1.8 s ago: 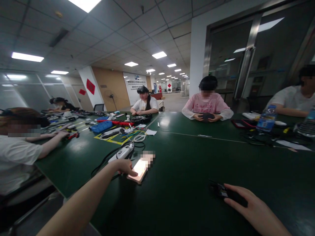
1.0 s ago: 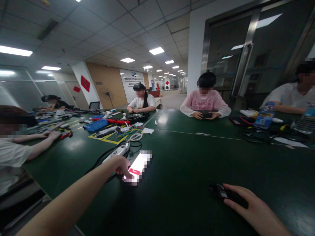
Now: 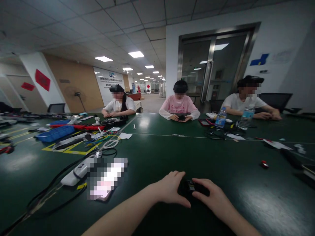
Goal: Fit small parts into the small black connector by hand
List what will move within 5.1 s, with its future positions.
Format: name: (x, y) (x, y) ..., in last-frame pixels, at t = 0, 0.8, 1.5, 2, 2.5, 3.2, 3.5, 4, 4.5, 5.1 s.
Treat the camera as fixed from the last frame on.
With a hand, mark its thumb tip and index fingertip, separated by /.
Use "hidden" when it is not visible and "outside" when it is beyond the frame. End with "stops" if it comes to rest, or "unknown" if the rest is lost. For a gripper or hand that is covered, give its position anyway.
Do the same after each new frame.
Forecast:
left hand: (190, 208)/(185, 173) (193, 196)/(191, 180) (192, 197)/(192, 181) (191, 196)/(192, 181) (191, 196)/(191, 182) (191, 196)/(191, 180) stops

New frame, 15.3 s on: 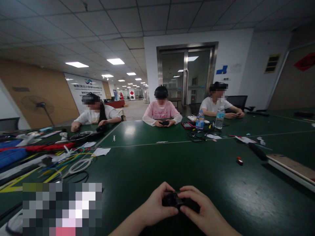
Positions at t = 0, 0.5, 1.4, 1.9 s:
small black and metal insert: (179, 200) (180, 200) (201, 174) (202, 175)
right hand: (183, 207)/(177, 199) (183, 205)/(178, 199) (202, 176)/(199, 168) (203, 177)/(200, 169)

